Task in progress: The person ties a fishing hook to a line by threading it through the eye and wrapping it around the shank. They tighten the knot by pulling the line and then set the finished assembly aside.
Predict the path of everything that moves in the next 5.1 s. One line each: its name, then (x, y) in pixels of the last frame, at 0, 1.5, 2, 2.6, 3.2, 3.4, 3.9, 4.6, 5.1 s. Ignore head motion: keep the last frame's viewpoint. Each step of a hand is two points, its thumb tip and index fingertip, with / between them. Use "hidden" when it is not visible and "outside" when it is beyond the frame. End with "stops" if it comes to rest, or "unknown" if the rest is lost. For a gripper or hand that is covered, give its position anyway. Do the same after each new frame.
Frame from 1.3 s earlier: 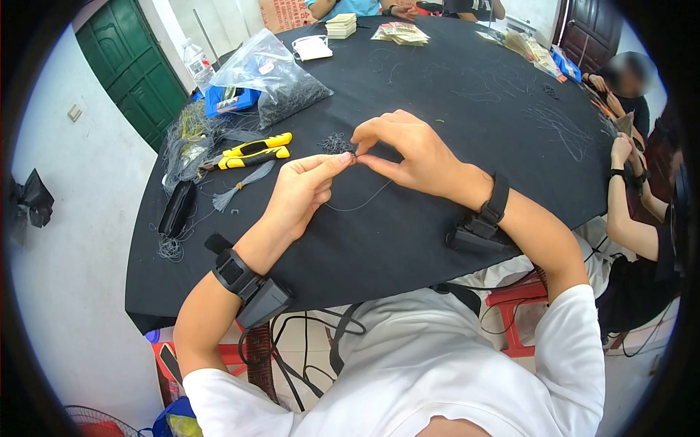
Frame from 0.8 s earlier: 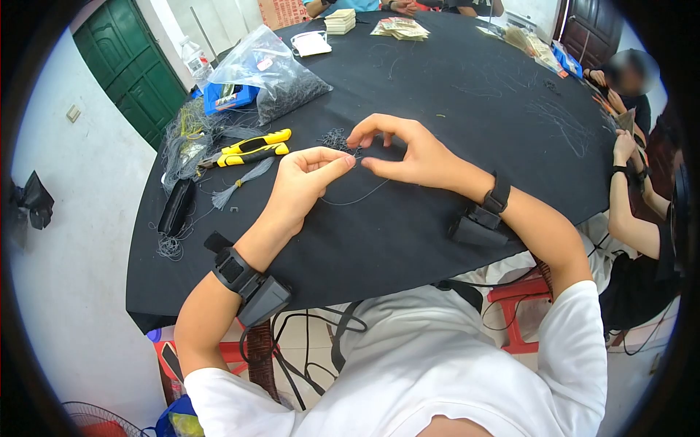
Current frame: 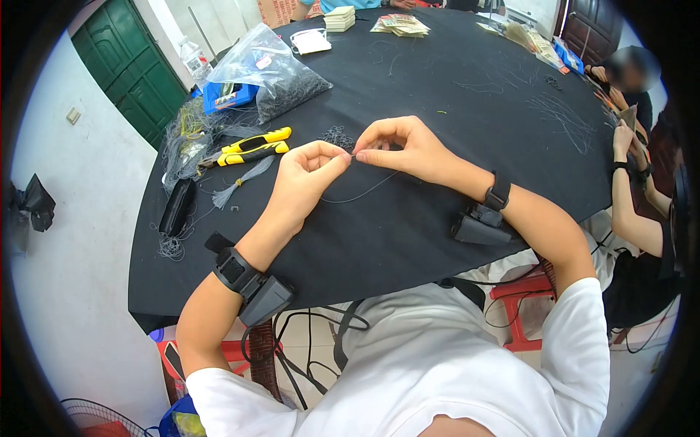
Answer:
small metal fishing hook: (352, 156) (354, 156) (354, 156) (358, 157) (357, 159) (356, 159) (357, 159) (358, 159) (367, 158)
right hand: (363, 158)/(358, 155) (365, 156)/(361, 156) (363, 162)/(359, 158) (363, 160)/(361, 157) (364, 162)/(360, 158) (363, 164)/(360, 160) (363, 165)/(361, 161) (364, 162)/(357, 156) (358, 187)/(357, 185)

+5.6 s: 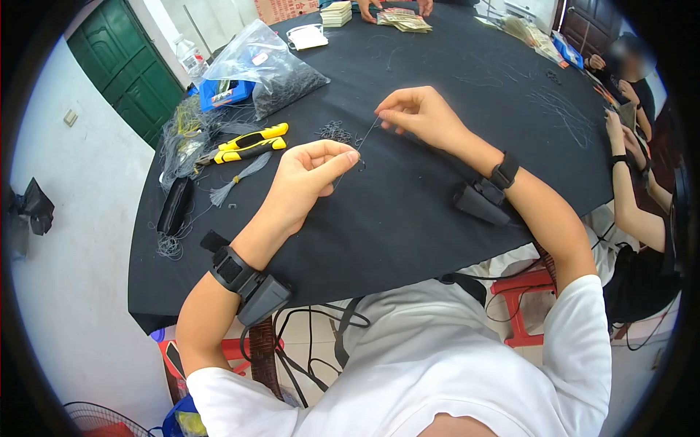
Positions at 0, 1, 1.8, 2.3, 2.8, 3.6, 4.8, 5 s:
small metal fishing hook: (360, 158) (376, 190) (351, 142) stops
thin grey fishing line: (366, 134) (373, 141) (354, 183) (353, 182) (356, 183) (357, 183) (352, 187) (347, 189)
left hand: (353, 157)/(356, 158) (373, 185)/(374, 186) (342, 145)/(344, 139) (343, 145)/(344, 140) (342, 147)/(345, 140) (345, 153)/(349, 146) (343, 147)/(346, 142) (343, 147)/(346, 143)
right hand: (382, 114)/(379, 115) (399, 90)/(394, 88) (366, 137)/(367, 143) (373, 134)/(372, 136) (370, 146)/(370, 150) (371, 153)/(365, 156) (356, 161)/(358, 163) (354, 165)/(357, 167)

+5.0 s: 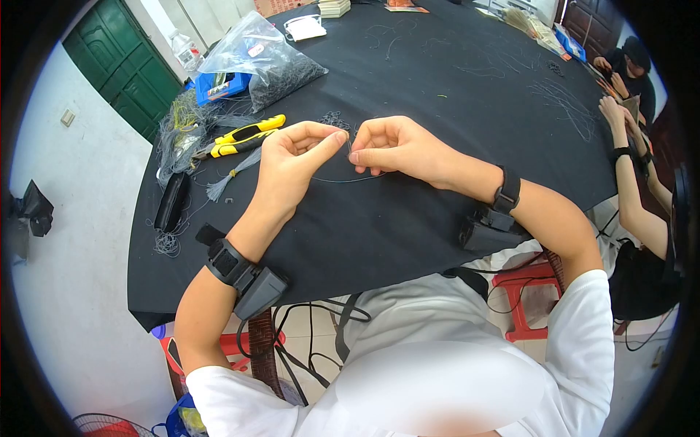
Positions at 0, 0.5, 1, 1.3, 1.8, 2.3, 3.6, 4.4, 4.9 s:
thin grey fishing line: (346, 181) (335, 171) (335, 159) (337, 158) (360, 161) (354, 185) (333, 174) (362, 158) (357, 166)
right hand: (353, 156)/(356, 158) (355, 161)/(357, 162) (358, 151)/(363, 151) (360, 145)/(361, 142) (365, 123)/(363, 123) (359, 146)/(364, 150) (350, 165)/(357, 163) (366, 113)/(365, 111) (362, 133)/(363, 136)

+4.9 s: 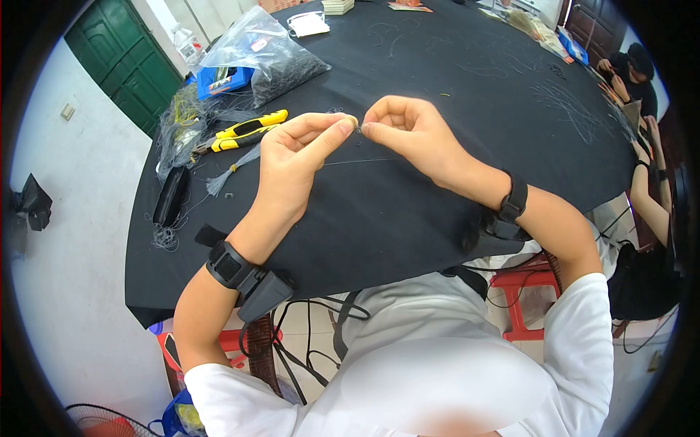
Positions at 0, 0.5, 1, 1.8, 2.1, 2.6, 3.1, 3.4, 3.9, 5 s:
small metal fishing hook: (358, 128) (350, 122) (360, 124) (370, 132) (366, 134) (355, 127) (376, 138) (370, 132) (361, 127) (371, 132)
thin grey fishing line: (361, 161) (340, 171) (364, 155) (369, 160) (366, 195) (348, 163) (374, 155) (367, 160) (347, 180) (367, 153)
left hand: (345, 129)/(348, 118) (339, 121)/(342, 115) (342, 123)/(347, 115) (350, 134)/(358, 123) (349, 130)/(353, 120) (344, 126)/(346, 118) (364, 142)/(367, 132) (354, 134)/(360, 122) (345, 124)/(353, 122) (356, 131)/(363, 126)
right hand: (366, 128)/(367, 130) (356, 158)/(363, 153) (371, 118)/(377, 122) (377, 119)/(383, 124) (362, 150)/(372, 154) (366, 145)/(374, 145) (374, 112)/(379, 111) (371, 121)/(377, 121) (363, 158)/(371, 152) (376, 113)/(380, 111)

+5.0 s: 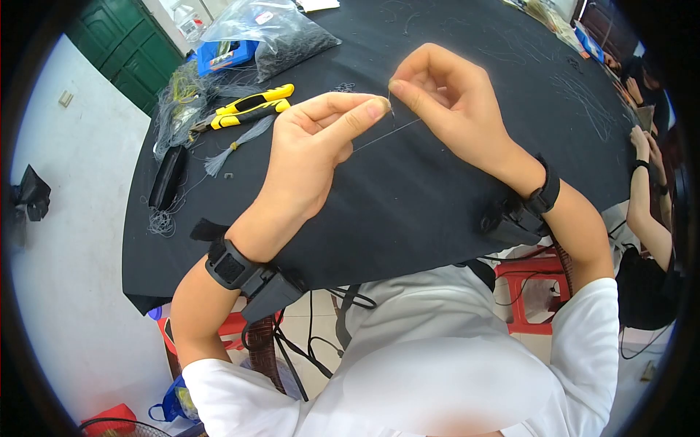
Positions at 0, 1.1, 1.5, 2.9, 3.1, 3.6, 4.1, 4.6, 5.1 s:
small metal fishing hook: (392, 110) (386, 109) (397, 113) (366, 90) (372, 96) (398, 116) (377, 98) (378, 99) (392, 107)
thin grey fishing line: (386, 134) (376, 132) (392, 124) (356, 135) (361, 129) (405, 115) (361, 148) (366, 125) (382, 130)
left hand: (375, 108)/(382, 104) (374, 107)/(375, 104) (383, 118)/(387, 112) (352, 91)/(351, 86) (361, 98)/(361, 89) (385, 121)/(387, 112) (360, 97)/(362, 92) (368, 105)/(371, 97) (377, 113)/(382, 105)
right hand: (397, 90)/(401, 88) (393, 94)/(396, 90) (396, 86)/(399, 83) (385, 121)/(391, 118) (390, 115)/(393, 108) (397, 93)/(398, 89) (378, 125)/(389, 125) (391, 107)/(394, 96) (391, 98)/(393, 96)

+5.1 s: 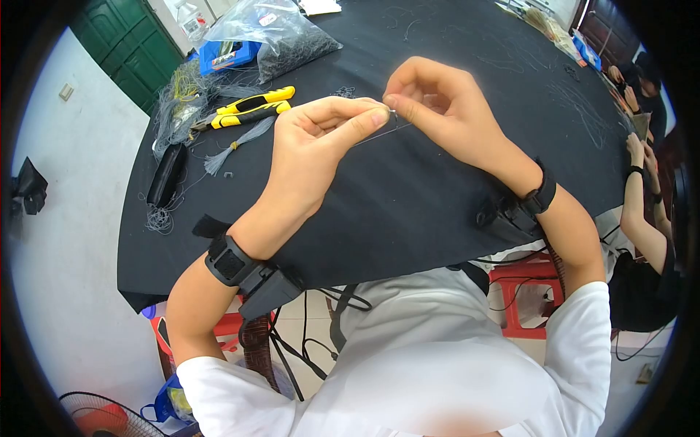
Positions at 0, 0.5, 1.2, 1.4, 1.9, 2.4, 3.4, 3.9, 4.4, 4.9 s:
small metal fishing hook: (393, 111) (372, 100) (397, 120) (404, 124) (382, 104) (378, 107) (376, 106) (373, 104) (371, 107) (377, 115)
thin grey fishing line: (383, 133) (363, 150) (402, 129) (409, 128) (373, 145) (354, 149) (362, 141) (354, 146) (374, 146) (373, 140)
left hand: (379, 117)/(383, 109) (357, 102)/(362, 98) (389, 126)/(391, 117) (392, 129)/(394, 118) (367, 109)/(370, 99) (365, 105)/(366, 102) (363, 105)/(364, 102) (360, 101)/(361, 96) (363, 103)/(364, 99) (368, 118)/(361, 110)
right hand: (393, 103)/(394, 101) (379, 130)/(388, 129) (399, 108)/(403, 103) (401, 99)/(404, 97) (384, 118)/(387, 118) (374, 140)/(376, 140) (387, 126)/(396, 127) (378, 138)/(376, 134) (383, 119)/(375, 125) (388, 125)/(389, 133)

